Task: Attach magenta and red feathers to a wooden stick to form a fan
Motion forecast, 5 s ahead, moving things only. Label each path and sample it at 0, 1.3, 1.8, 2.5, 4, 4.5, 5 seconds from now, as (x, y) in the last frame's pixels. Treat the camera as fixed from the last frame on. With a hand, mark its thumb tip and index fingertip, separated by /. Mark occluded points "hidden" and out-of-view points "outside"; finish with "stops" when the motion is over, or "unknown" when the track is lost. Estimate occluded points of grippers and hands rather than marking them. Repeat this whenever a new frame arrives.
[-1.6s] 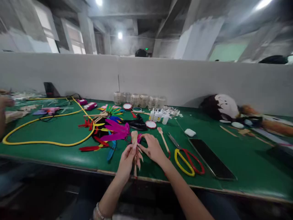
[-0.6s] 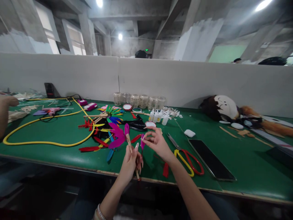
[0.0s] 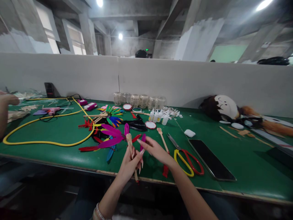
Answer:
single magenta feather: (143, 142) (145, 141) (147, 139) (145, 142) (149, 138) (149, 139) (146, 142)
right hand: (140, 141)/(143, 144) (141, 140)/(145, 148) (142, 140)/(144, 147) (139, 139)/(145, 148) (143, 136)/(148, 146) (142, 137)/(148, 147) (139, 140)/(147, 149)

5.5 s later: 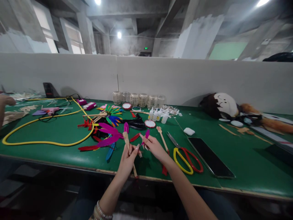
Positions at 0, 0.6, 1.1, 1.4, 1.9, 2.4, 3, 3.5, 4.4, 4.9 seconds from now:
wooden fan stick with magenta feathers: (126, 139) (133, 141) (136, 139) (136, 139) (137, 141) (136, 141) (137, 142) stops
single magenta feather: (146, 136) (160, 131) (183, 120) (191, 110) (161, 125) (155, 124) (154, 124) (154, 124) (157, 126) (157, 125)
left hand: (139, 146)/(133, 152) (138, 147)/(139, 153) (142, 146)/(141, 151) (142, 148)/(142, 152) (143, 150)/(141, 156) (142, 151)/(140, 155) (143, 151)/(141, 156) (144, 151)/(141, 155) stops
right hand: (142, 136)/(143, 142) (150, 132)/(154, 138) (173, 114)/(168, 119) (178, 105)/(172, 104) (148, 127)/(149, 128) (146, 125)/(148, 128) (147, 126)/(150, 128) (148, 125)/(151, 127) (155, 125)/(158, 128) (154, 125)/(157, 127)

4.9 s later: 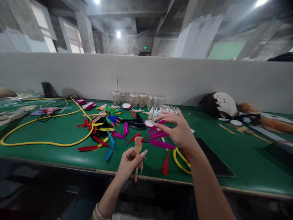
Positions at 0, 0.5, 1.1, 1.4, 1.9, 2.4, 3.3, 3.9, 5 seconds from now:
wooden fan stick with magenta feathers: (138, 143) (138, 143) (138, 143) (138, 143) (138, 143) (138, 143) (132, 141) (135, 141) (135, 141)
single magenta feather: (158, 125) (158, 125) (157, 125) (157, 125) (158, 125) (158, 125) (143, 120) (150, 122) (151, 123)
left hand: (145, 153)/(141, 157) (145, 153)/(141, 157) (145, 153)/(142, 157) (145, 153)/(141, 157) (145, 153)/(142, 157) (144, 153)/(141, 157) (139, 148)/(139, 153) (143, 151)/(140, 155) (143, 151)/(141, 154)
right hand: (155, 125)/(157, 127) (151, 128)/(153, 128) (151, 128)/(152, 129) (152, 127)/(154, 130) (152, 129)/(155, 130) (154, 128)/(155, 126) (135, 135)/(133, 137) (138, 132)/(137, 135) (139, 131)/(140, 135)

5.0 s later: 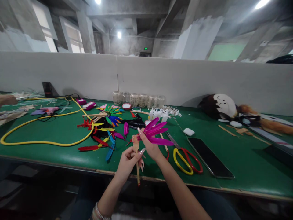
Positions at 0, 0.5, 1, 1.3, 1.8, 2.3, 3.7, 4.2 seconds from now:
single magenta feather: (152, 123) (152, 124) (147, 122) (146, 121) (145, 121) (145, 120) (147, 121) (149, 123)
right hand: (140, 131)/(141, 135) (140, 131)/(142, 136) (136, 132)/(135, 128) (136, 131)/(135, 128) (136, 130)/(135, 131) (137, 130)/(136, 130) (139, 129)/(140, 128) (138, 130)/(136, 128)

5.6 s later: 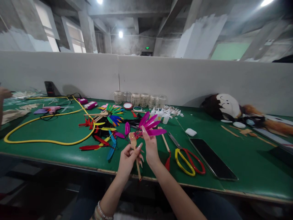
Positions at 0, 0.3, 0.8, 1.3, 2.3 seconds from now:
wooden fan stick with magenta feathers: (133, 140) (133, 139) (135, 140) (135, 140) (141, 144)
single magenta feather: (145, 119) (145, 120) (148, 121) (149, 121) (158, 128)
left hand: (141, 147)/(140, 150) (140, 146)/(138, 150) (142, 148)/(138, 153) (142, 148)/(138, 153) (147, 152)/(143, 157)
right hand: (143, 129)/(143, 127) (160, 137)/(162, 134) (142, 143)/(138, 135) (143, 142)/(139, 135) (165, 125)/(167, 115)

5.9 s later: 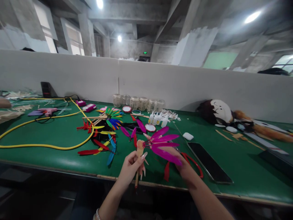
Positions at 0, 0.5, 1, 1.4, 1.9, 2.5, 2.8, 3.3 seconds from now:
wooden fan stick with magenta feathers: (140, 147) (135, 143) (137, 143) (139, 145) (141, 145) stops
single magenta feather: (141, 125) (128, 133) (130, 146) (133, 145) (193, 112) (157, 124) stops
left hand: (145, 155)/(143, 161) (139, 151)/(141, 154) (141, 151)/(144, 153) (144, 153)/(145, 157) (146, 154)/(144, 161) (148, 156)/(145, 163) stops

